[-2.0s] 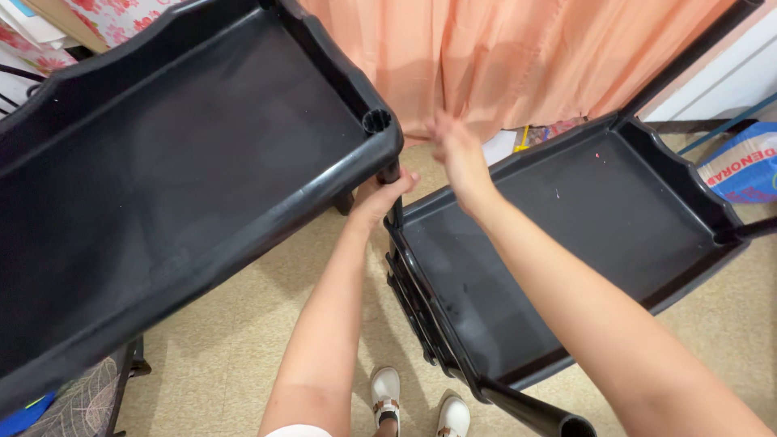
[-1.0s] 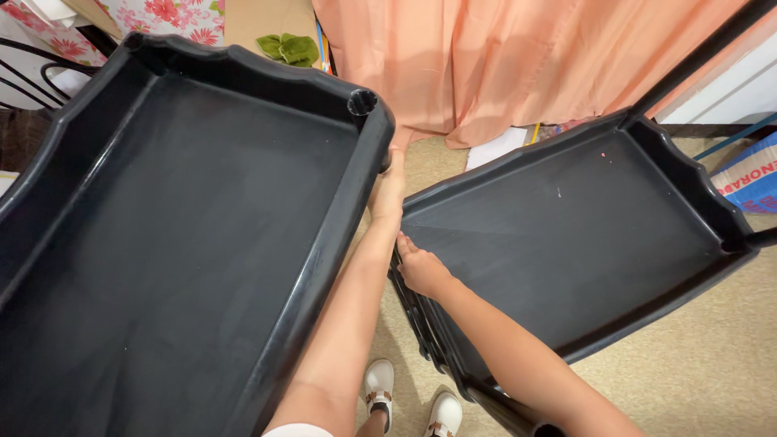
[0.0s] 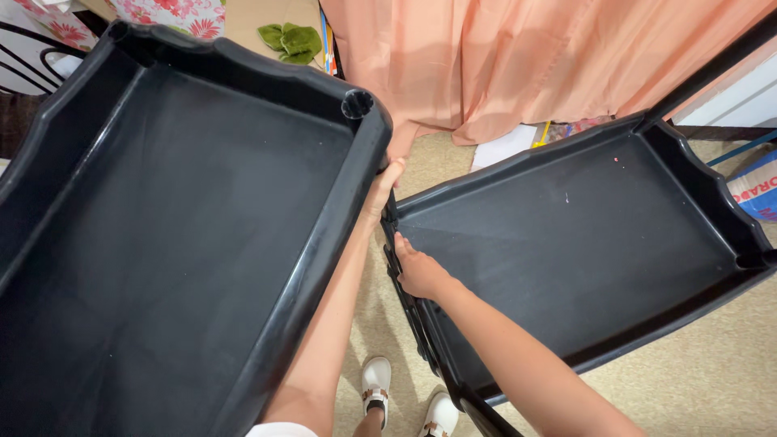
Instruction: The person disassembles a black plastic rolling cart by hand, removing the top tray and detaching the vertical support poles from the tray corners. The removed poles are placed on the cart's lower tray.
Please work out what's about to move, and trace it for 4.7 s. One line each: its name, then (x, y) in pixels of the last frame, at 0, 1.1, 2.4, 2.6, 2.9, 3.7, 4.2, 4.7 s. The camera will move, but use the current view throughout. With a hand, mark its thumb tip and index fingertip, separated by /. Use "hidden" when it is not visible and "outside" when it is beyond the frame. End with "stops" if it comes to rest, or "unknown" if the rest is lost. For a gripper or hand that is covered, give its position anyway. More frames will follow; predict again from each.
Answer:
black plastic tray: (176, 237) (137, 365) (116, 372) (139, 356) (121, 325) (103, 197) (118, 161) (133, 135)
black plastic pole: (387, 200) (388, 197) (388, 197) (388, 197) (392, 179) (386, 151) (391, 145) (390, 146)
left hand: (409, 164)/(389, 140) outside/(163, 408) (361, 189)/(352, 125) (362, 178)/(350, 115) (367, 164)/(358, 101) (358, 146)/(361, 70) (367, 133)/(340, 110) (361, 125)/(323, 107)
right hand: (402, 278)/(400, 232) (293, 283)/(304, 258) (445, 196)/(442, 183) (415, 187)/(424, 157) (382, 151)/(401, 98) (388, 109)/(402, 97) (377, 130)/(369, 107) (360, 119)/(365, 116)

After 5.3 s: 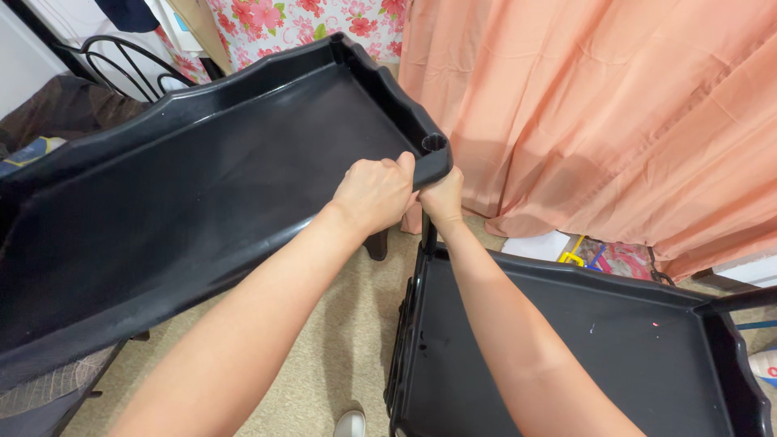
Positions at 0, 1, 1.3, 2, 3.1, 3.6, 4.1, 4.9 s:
black plastic tray: (212, 194) (230, 208) (241, 195) (211, 226) (208, 241) (205, 295) (200, 230) (198, 274)
left hand: (419, 193)/(397, 174) (401, 203)/(394, 172) (405, 199)/(390, 172) (415, 206)/(400, 173) (419, 216)/(376, 206) (404, 206)/(394, 196) (373, 203)/(373, 173) (402, 196)/(391, 170)
right hand: (416, 170)/(419, 172) (424, 196)/(414, 180) (420, 193)/(408, 175) (416, 182)/(415, 172) (413, 187)/(420, 186) (414, 173)/(420, 177) (410, 167)/(414, 169) (407, 160)/(412, 166)

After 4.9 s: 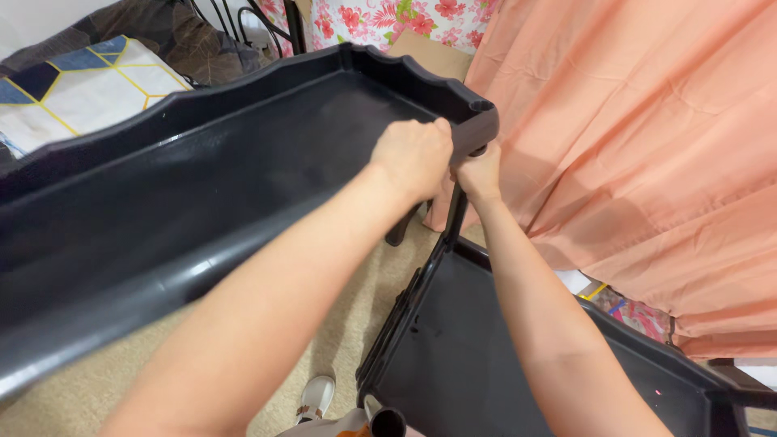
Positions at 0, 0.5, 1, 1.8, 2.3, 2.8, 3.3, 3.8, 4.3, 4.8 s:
black plastic tray: (225, 188) (232, 158) (242, 230) (234, 250) (270, 243) (214, 203) (183, 188) (298, 236) (348, 235) (390, 213)
left hand: (434, 172)/(431, 143) (423, 161)/(425, 129) (473, 181)/(432, 151) (446, 185)/(406, 176) (438, 218)/(402, 201) (447, 201)/(425, 164) (447, 146)/(402, 96) (346, 177)/(326, 138) (364, 222)/(367, 202) (384, 213)/(384, 200)
right hand: (449, 143)/(453, 151) (455, 142)/(460, 145) (459, 135)/(466, 137) (511, 84)/(444, 114) (441, 142)/(463, 134) (464, 124)/(465, 131) (473, 38)/(467, 60) (391, 106)/(406, 116) (408, 191)/(412, 175) (453, 190)/(456, 167)

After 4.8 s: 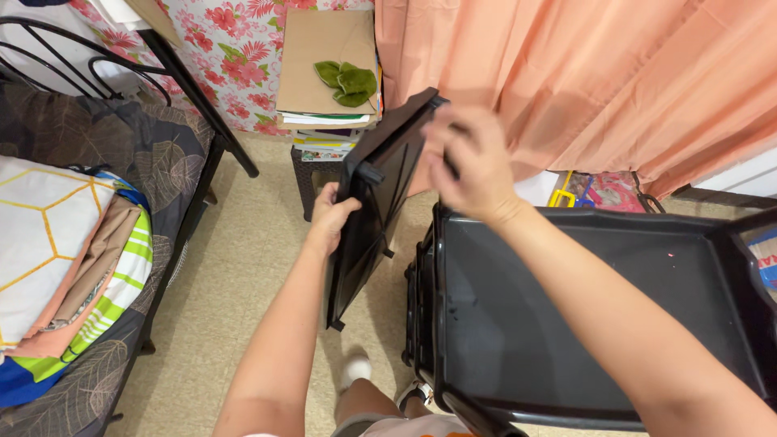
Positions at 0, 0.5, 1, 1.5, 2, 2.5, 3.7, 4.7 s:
black plastic tray: (376, 206) (381, 200) (405, 193) (400, 182) (357, 189) (333, 183) stops
black plastic pole: (452, 164) (452, 164) (452, 164) (452, 164) (452, 164) (452, 164) (452, 164) (477, 169)
left hand: (358, 203)/(351, 190) (367, 206)/(368, 194) (372, 209)/(374, 199) (359, 186)/(361, 162) (318, 165)/(296, 154) (314, 171)/(288, 139) (381, 197)/(382, 186) (516, 167)/(506, 166)
right hand: (437, 157)/(434, 133) (380, 189)/(394, 159) (401, 179)/(402, 188) (378, 172)/(377, 175) (359, 182)/(362, 186) (369, 187)/(381, 185) (358, 190)/(362, 175) (436, 274)/(445, 237)

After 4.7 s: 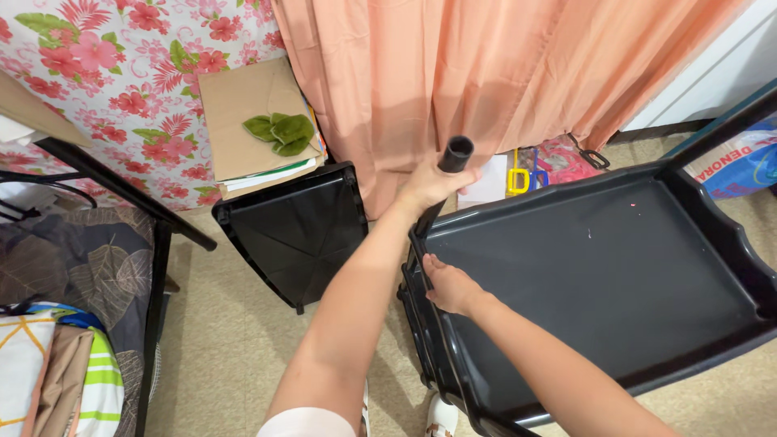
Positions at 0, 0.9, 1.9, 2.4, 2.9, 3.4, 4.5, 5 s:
black plastic pole: (441, 186) (423, 199) (425, 358) (471, 397) (469, 401) (448, 415) (398, 383) (425, 307)
black plastic pole: (510, 427) (510, 427) (529, 385) (534, 380) (524, 374) (503, 366) (419, 219) (437, 228)
black plastic rolling cart: (589, 291) (589, 291) (589, 291) (589, 291) (589, 291) (587, 280) (576, 241) (575, 230)
left hand: (476, 171)/(465, 172) (428, 149)/(397, 147) (446, 322)/(431, 309) (476, 397)/(468, 340) (479, 395)/(466, 343) (465, 374)/(447, 339) (406, 328)/(389, 324) (427, 282)/(425, 279)
right hand: (432, 293)/(428, 253) (464, 256)/(473, 221) (586, 429)/(564, 366) (522, 379)/(543, 398) (509, 391)/(527, 398) (490, 381)/(510, 388) (402, 219)/(422, 200) (418, 199)/(433, 211)

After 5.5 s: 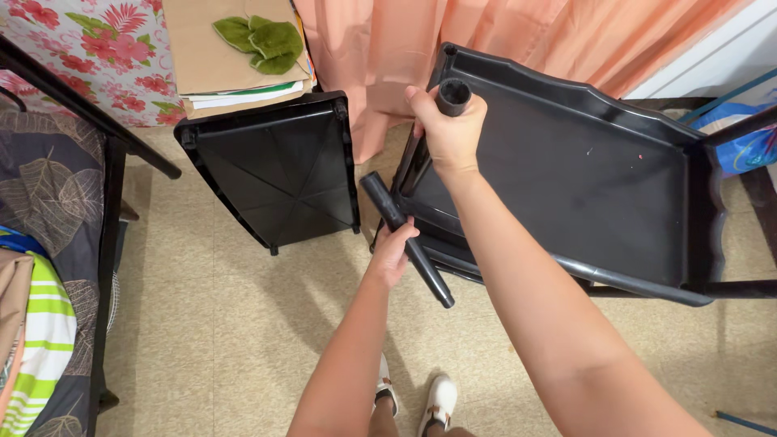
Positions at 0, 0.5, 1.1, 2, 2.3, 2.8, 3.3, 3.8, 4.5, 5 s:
black plastic pole: (407, 239) (382, 229) (461, 215) (567, 141) stops
black plastic pole: (430, 140) (415, 136) (393, 140) (409, 154) (414, 158) (415, 146) (414, 157) (413, 156) (425, 151) (420, 150)
left hand: (414, 230)/(408, 213) (389, 215)/(375, 199) (432, 209)/(440, 206) (442, 177)/(442, 151) (439, 160)/(431, 170) (451, 156)/(424, 144) (431, 183)/(427, 180) (449, 146)/(426, 155) (459, 157)/(446, 156) (469, 133)/(436, 130)
right hand: (411, 92)/(421, 110) (394, 116)/(408, 109) (459, 230)/(450, 201) (432, 248)/(420, 210) (429, 243)/(423, 209) (429, 239)/(427, 200) (422, 245)/(426, 200) (422, 246)/(428, 200) (428, 243)/(427, 199) (429, 243)/(427, 200)

